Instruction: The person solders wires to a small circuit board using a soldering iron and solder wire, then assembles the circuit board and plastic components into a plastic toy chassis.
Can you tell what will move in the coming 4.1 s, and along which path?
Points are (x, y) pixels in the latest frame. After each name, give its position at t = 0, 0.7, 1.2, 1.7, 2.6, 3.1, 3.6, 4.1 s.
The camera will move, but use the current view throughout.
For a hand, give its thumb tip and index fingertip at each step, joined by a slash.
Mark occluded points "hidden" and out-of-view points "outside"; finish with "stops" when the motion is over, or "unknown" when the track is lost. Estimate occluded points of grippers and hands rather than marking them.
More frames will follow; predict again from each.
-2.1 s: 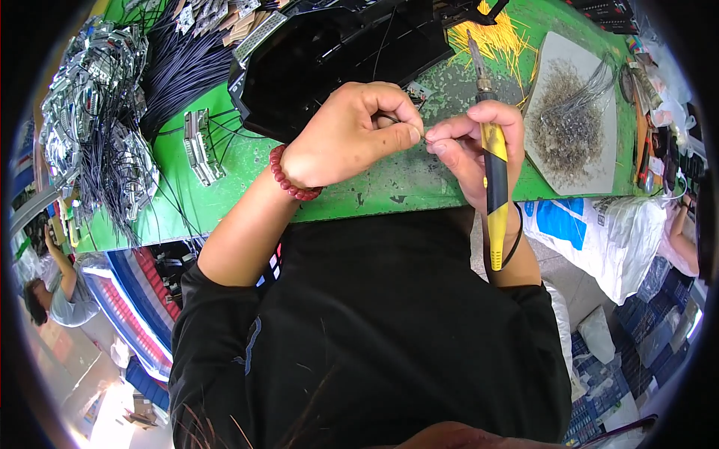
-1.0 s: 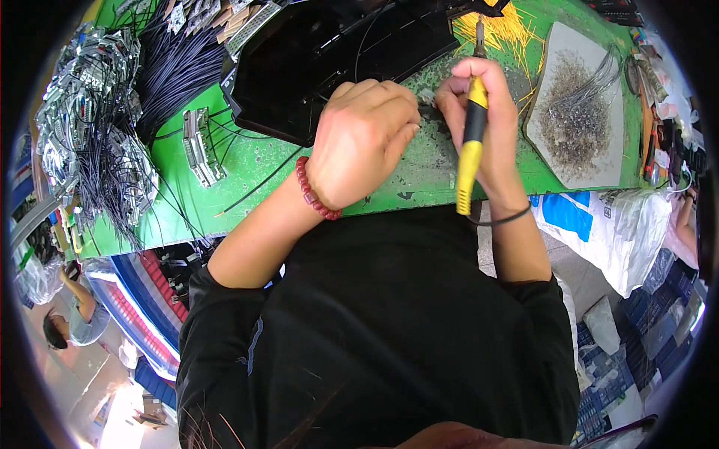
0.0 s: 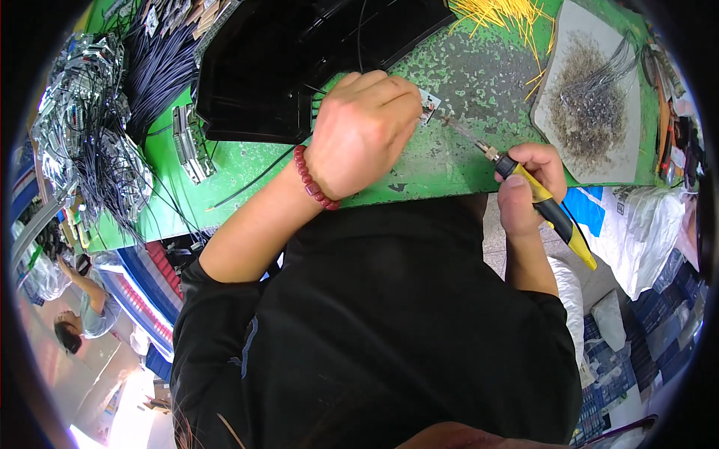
yellow and black soldering iron: (526, 185) (513, 188) (514, 189) (513, 190) (526, 170) (508, 158) (515, 147) (653, 184)
black plastic toy chassis: (309, 56) (309, 56) (309, 56) (309, 56) (309, 56) (309, 56) (309, 56) (437, 12)
small circuit board with black cable: (428, 106) (430, 105) (431, 105) (430, 105) (429, 105) (431, 112) (410, 127) (637, 161)
left hand: (412, 115)/(414, 112) (410, 116)/(415, 111) (412, 115)/(416, 111) (413, 114)/(415, 111) (416, 116)/(415, 116) (407, 110)/(408, 108) (366, 116)/(398, 70) (261, 123)/(307, 87)
right hand: (509, 175)/(510, 150) (491, 178)/(502, 158) (496, 184)/(505, 160) (495, 183)/(504, 159) (502, 163)/(523, 129) (460, 137)/(474, 121) (420, 122)/(463, 103) (605, 118)/(664, 108)

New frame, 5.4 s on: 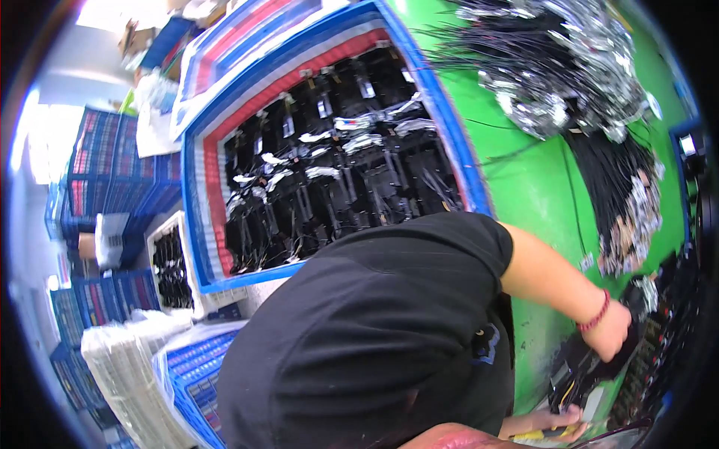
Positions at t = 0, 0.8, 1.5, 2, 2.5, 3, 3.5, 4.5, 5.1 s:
yellow and black soldering iron: (553, 432) (570, 402) (567, 357) (557, 357) (562, 365) (559, 372) (568, 366) (537, 437) outside
black plastic toy chassis: (593, 354) (294, 47) (217, 148) (238, 155) (253, 143) hidden hidden hidden hidden
chrome plastic part with black wires: (645, 294) (257, 97) (230, 189) (238, 197) hidden hidden hidden hidden hidden
small circuit board with black cable: (586, 263) (586, 263) (586, 263) (586, 263) (586, 263) (586, 263) (565, 340) (564, 321) (564, 321)
left hand: (600, 350)/(600, 346) (292, 68)/(281, 69) (224, 150)/(225, 149) (251, 164)/(249, 163) (244, 143)/(228, 138) (549, 212)/(553, 210) (557, 312)/(565, 314) (586, 334)/(591, 340) (574, 343)/(580, 346)
right hand: (583, 413)/(590, 417) (587, 363)/(603, 361) (577, 310)/(598, 302) (572, 314)/(592, 304) (575, 336)/(592, 332) (566, 345)/(578, 346) (566, 336)/(581, 339) (542, 432)/(550, 425) outside/(523, 448)

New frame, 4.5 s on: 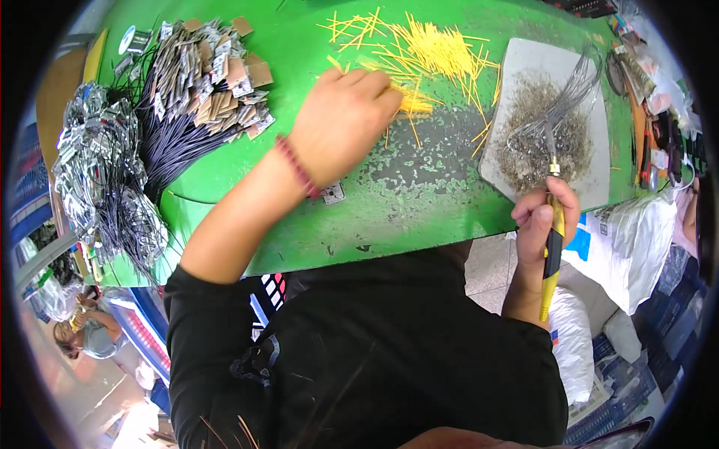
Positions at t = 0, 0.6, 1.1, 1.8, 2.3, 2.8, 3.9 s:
yellow and black soldering iron: (555, 216) (579, 237) (573, 209) (562, 210) (432, 216) (421, 219) (489, 222)
bunch of short yellow wires: (404, 99) (392, 103) (380, 100) stops
short yellow wire: hidden hidden (382, 137) (317, 201) (327, 199) (328, 197) hidden
left hand: (381, 114)/(396, 98) (395, 135)/(397, 127) (370, 149)/(373, 140) (306, 207)/(301, 205) (319, 201)/(314, 203) (320, 201)/(315, 202) (353, 138)/(346, 136)
right hand: (544, 211)/(548, 175) (579, 225)/(582, 208) (562, 191)/(569, 181) (545, 208)/(553, 189) (409, 216)/(419, 193) (392, 220)/(405, 197) (469, 217)/(480, 196)

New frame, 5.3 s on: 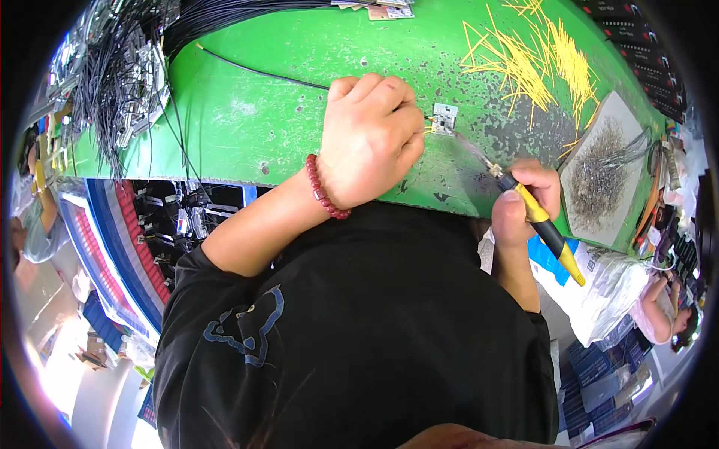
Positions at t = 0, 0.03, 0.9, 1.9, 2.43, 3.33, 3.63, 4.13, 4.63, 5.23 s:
yellow and black soldering iron: (525, 200) (525, 198) (506, 165) (604, 248) (698, 264) (549, 132) (505, 161) (528, 180) (519, 176) (514, 173)
chrome plastic part with black wires: hidden hidden hidden (209, 42) outside (265, 4) (234, 76) (223, 79) (212, 75) (212, 78)
short yellow wire: (427, 131) (427, 132) (412, 138) (412, 138) (412, 138) (412, 138) (412, 138) hidden hidden hidden
left hand: (411, 131)/(412, 131) (411, 132)/(411, 131) (150, 105)/(143, 97) unknown
right hand: (503, 190)/(517, 171) (505, 187)/(520, 165) (483, 149)/(490, 117) (599, 211)/(621, 192) unknown

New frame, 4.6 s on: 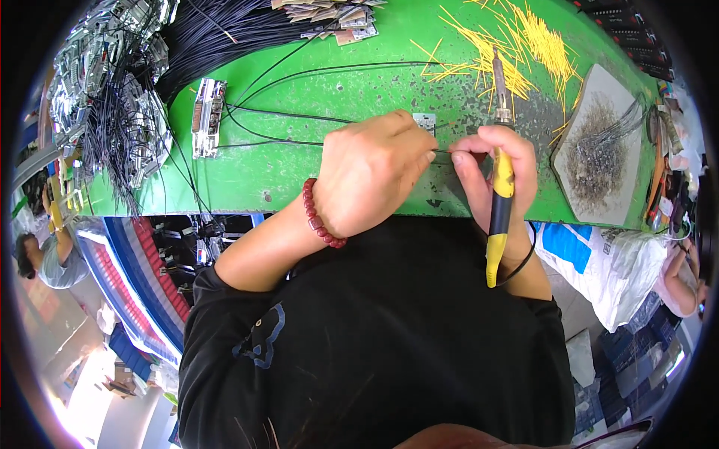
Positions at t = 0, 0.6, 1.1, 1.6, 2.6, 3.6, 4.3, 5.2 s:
yellow and black soldering iron: (503, 171) (499, 168) (509, 180) (507, 182) (603, 234) (600, 231) (528, 191) (530, 189)
small circuit board with black cable: (425, 122) (425, 122) (425, 122) (425, 122) (428, 129) (432, 129) (436, 132) (437, 136)
left hand: (421, 153)/(427, 146) (425, 157)/(428, 150) (428, 150)/(426, 145) (429, 152)/(427, 149) (413, 139)/(417, 135) (421, 140)/(423, 134) (424, 129)/(423, 125) (426, 127)/(422, 125)
right hand: (456, 153)/(481, 127) (450, 154)/(474, 123) (462, 157)/(484, 132) (461, 156)/(478, 135) (600, 216)/(604, 207) (595, 215)/(595, 207) (506, 178)/(514, 165) (509, 176)/(518, 162)

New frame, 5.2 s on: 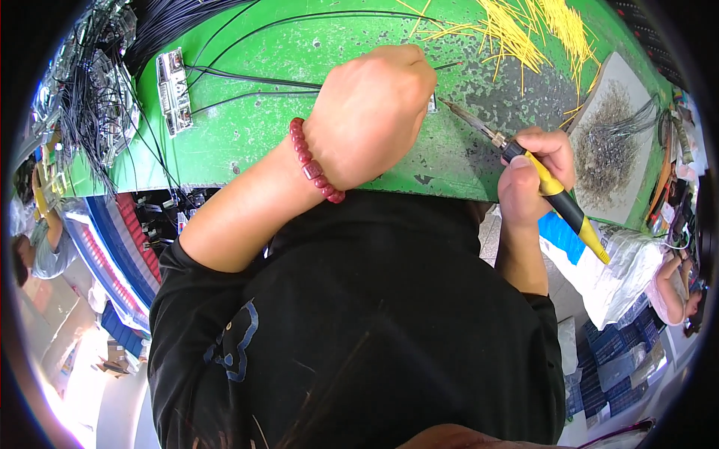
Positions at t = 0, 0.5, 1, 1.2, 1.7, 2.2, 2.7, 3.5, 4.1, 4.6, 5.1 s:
yellow and black soldering iron: (537, 174) (530, 172) (545, 180) (553, 155) (519, 120) (502, 137) (507, 133) (503, 133) (493, 137) (551, 176) (531, 172)
right hand: (513, 157)/(525, 142) (499, 153)/(514, 140) (531, 164)/(541, 149) (535, 140)/(559, 101) (469, 82)/(487, 47) (455, 105)/(472, 77) (453, 96)/(474, 66) (450, 97)/(473, 64) (458, 108)/(453, 81) (560, 167)/(519, 116) (502, 153)/(515, 136)

